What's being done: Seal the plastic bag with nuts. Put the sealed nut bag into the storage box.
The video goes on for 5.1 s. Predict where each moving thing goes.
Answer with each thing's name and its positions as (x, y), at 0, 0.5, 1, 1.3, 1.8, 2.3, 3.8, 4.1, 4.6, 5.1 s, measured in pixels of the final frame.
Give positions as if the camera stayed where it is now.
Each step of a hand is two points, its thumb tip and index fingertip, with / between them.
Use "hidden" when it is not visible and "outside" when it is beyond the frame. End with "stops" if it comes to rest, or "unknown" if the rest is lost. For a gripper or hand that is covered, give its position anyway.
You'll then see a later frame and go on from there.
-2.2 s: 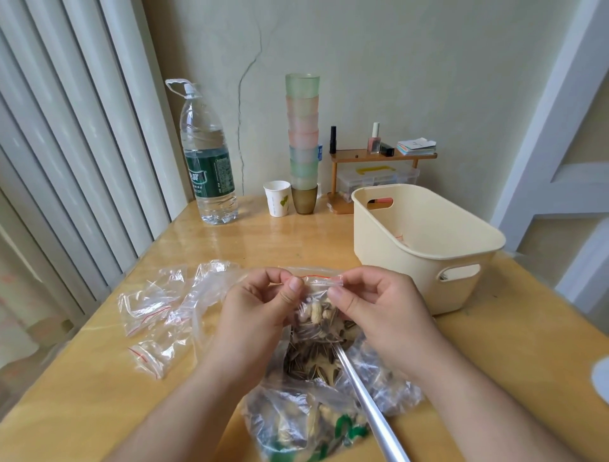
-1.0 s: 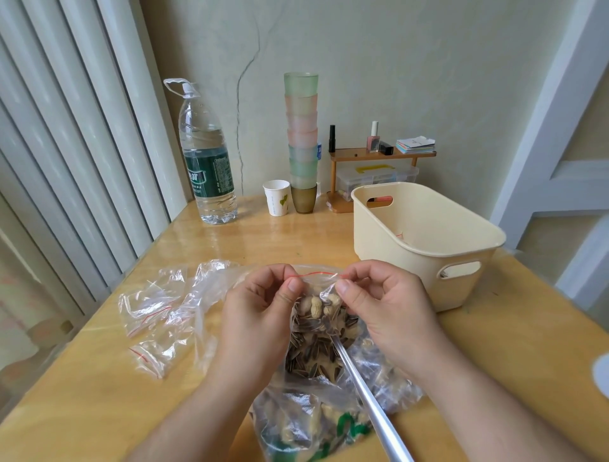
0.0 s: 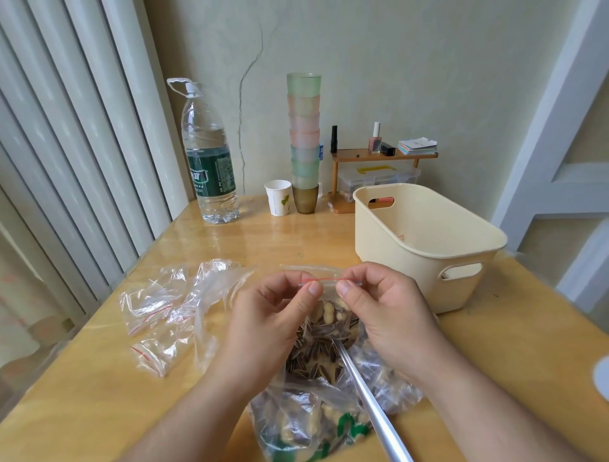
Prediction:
small clear zip bag with red seal: (328, 311) (327, 316) (327, 316) (326, 316) (322, 307) (327, 310) (354, 304) (416, 218) (505, 176) (469, 265)
cream plastic storage box: (425, 243) (425, 243) (425, 243) (425, 243) (425, 243) (425, 243) (425, 243) (425, 243) (415, 248) (440, 237)
left hand: (318, 285)/(323, 289) (320, 291)/(325, 291) (319, 290)/(320, 288) (314, 288)/(317, 288) (301, 276)/(312, 287) (309, 283)/(313, 288) (318, 272)/(322, 279) (336, 182)/(347, 204) (398, 231)/(386, 244) (428, 247)/(409, 256)
right hand: (333, 283)/(335, 287) (322, 293)/(325, 286) (331, 287)/(330, 281) (333, 291)/(333, 290) (340, 283)/(336, 285) (346, 281)/(337, 277) (350, 276)/(343, 265) (382, 220)/(377, 223) (473, 176)/(470, 175) (430, 257)/(436, 253)

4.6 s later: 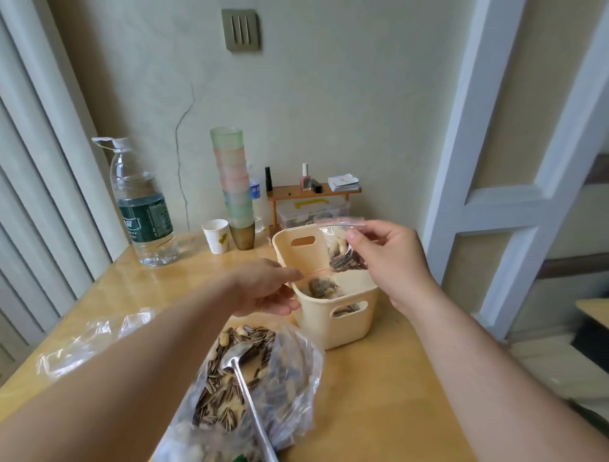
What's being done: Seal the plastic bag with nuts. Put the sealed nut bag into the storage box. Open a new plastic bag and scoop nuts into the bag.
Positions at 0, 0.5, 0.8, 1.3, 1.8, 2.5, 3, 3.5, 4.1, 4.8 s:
small clear zip bag with red seal: (344, 245) (335, 312) (332, 325) (321, 326) (322, 320) (322, 320) hidden hidden hidden hidden
small clear zip bag with red seal: (67, 415) (67, 415) (67, 415) (67, 415) (67, 415) (67, 415) (84, 417) (130, 362) (232, 337) (221, 334)
cream plastic storage box: (326, 284) (337, 277) (344, 280) (342, 279) (329, 276) (324, 284) stops
left hand: (301, 275)/(295, 285) (314, 294)/(305, 300) (314, 303)/(305, 309) (310, 300)/(304, 304) (303, 283)/(295, 295) (160, 341)/(164, 340) (75, 425)/(84, 419) (119, 357)/(123, 341) (199, 343)/(206, 334) (195, 351)/(208, 332)
right hand: (348, 230)/(348, 229) (326, 298)/(332, 293) (327, 310)/(342, 303) (332, 329)/(326, 316) (332, 290)/(317, 295) (232, 350)/(219, 349) (225, 361)/(211, 360) (220, 355)/(212, 341) (244, 327)/(250, 303) (229, 321)/(237, 293)

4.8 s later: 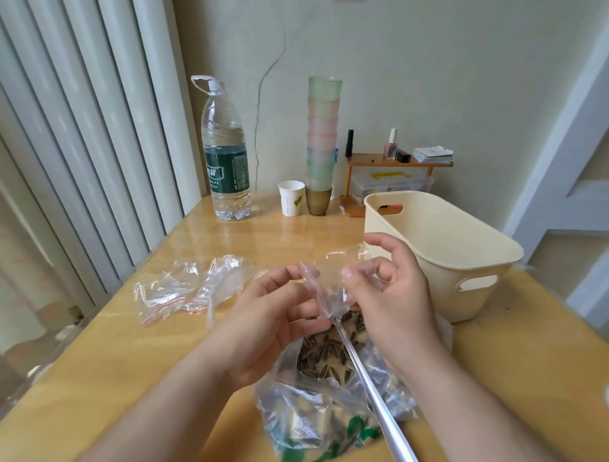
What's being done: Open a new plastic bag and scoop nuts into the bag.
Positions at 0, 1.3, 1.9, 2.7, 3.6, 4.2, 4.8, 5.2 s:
small clear zip bag with red seal: (335, 284) (325, 285) (325, 311) (327, 314) (308, 309) (302, 332) (292, 302) (299, 308)
long metal spoon: (371, 391) (371, 391) (371, 391) (371, 391) (382, 414) (385, 279) (379, 264) (376, 269)
left hand: (317, 295)/(325, 279) (303, 280)/(302, 287) (312, 310)/(316, 291) (360, 360)/(340, 284) (328, 330)/(322, 305) (330, 345)/(304, 326) (316, 295)/(300, 307) (321, 287)/(302, 288)
right hand: (345, 271)/(361, 240) (356, 278)/(377, 245) (345, 304)/(335, 286) (346, 305)/(339, 281) (351, 333)/(329, 334) (360, 287)/(353, 292) (367, 282)/(381, 311) (361, 282)/(371, 311)

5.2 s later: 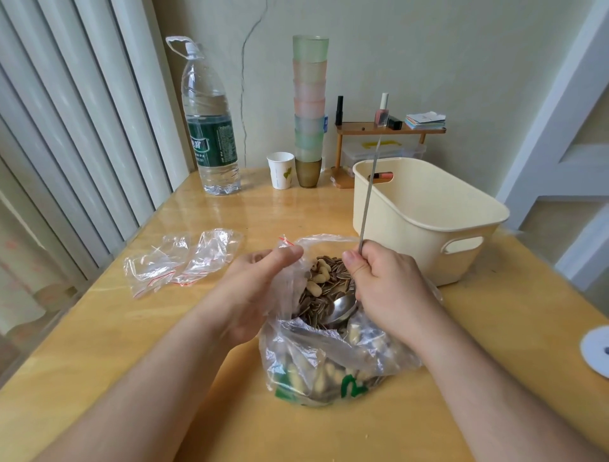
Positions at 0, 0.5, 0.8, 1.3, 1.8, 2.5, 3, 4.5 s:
small clear zip bag with red seal: (288, 276) (280, 283) (287, 293) (287, 283) (309, 272) (332, 283) (327, 278) (315, 270)
long metal spoon: (363, 233) (365, 234) (344, 237) (364, 234) (411, 207) (439, 192) (426, 204) (436, 227)
left hand: (307, 252)/(291, 256) (300, 265)/(290, 272) (309, 286)/(298, 290) (303, 269)/(295, 271) (339, 284)/(319, 254) (360, 302)/(336, 258) (365, 284)/(332, 261) (343, 278)/(318, 259)
right hand: (348, 247)/(358, 275) (348, 249)/(357, 276) (331, 265)/(338, 287) (343, 254)/(342, 279) (381, 219)/(378, 247) (398, 207)/(391, 227) (387, 217)/(383, 232) (384, 222)/(372, 233)

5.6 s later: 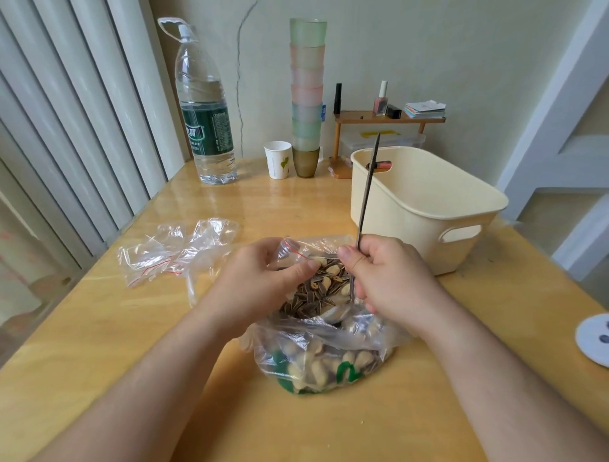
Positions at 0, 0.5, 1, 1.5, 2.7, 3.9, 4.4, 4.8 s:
small clear zip bag with red seal: (291, 261) (294, 268) (281, 260) (308, 264) (305, 260) (296, 256) (297, 256) (312, 258)
long metal spoon: (361, 229) (359, 227) (399, 205) (445, 181) (415, 242) (383, 209) (370, 222) (387, 206)
left hand: (315, 262)/(304, 266) (311, 255)/(309, 257) (305, 249)/(295, 228) (337, 281)/(319, 233) (335, 268)/(321, 241) (320, 257)/(305, 230) (322, 258)/(306, 233) (338, 263)/(320, 235)
right hand: (339, 243)/(348, 271) (336, 247)/(336, 260) (372, 218)/(363, 241) (415, 180)/(400, 202) (356, 218)/(350, 229) (366, 230)/(379, 260) (343, 240)/(345, 259) (372, 229)/(384, 254)

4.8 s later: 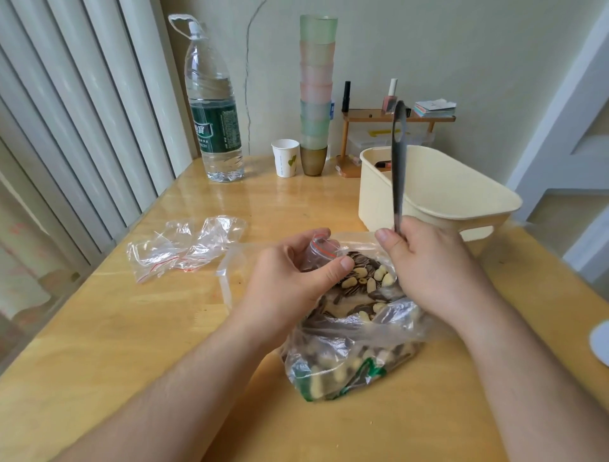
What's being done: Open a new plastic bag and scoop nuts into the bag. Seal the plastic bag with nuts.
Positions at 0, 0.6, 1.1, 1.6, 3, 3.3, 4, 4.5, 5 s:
small clear zip bag with red seal: (321, 257) (319, 258) (309, 254) (306, 256) (314, 260) (320, 263) (300, 253) (281, 244) (302, 263)
long metal spoon: (398, 205) (388, 214) (403, 213) (419, 203) (458, 184) (435, 201) (437, 246) (377, 313) (377, 365)
left hand: (347, 263)/(329, 233) (349, 259)/(328, 234) (338, 253)/(318, 226) (332, 252)/(317, 232) (341, 272)/(319, 229) (354, 276)/(334, 233) (332, 249)/(313, 224) (261, 208)/(287, 202) (280, 209)/(318, 193)
right hand: (383, 228)/(394, 254) (375, 232)/(383, 249) (382, 230)/(377, 250) (392, 216)/(385, 237) (430, 182)/(415, 205) (386, 208)/(377, 225) (383, 216)/(366, 206) (334, 297)/(318, 278) (363, 252)/(346, 240)

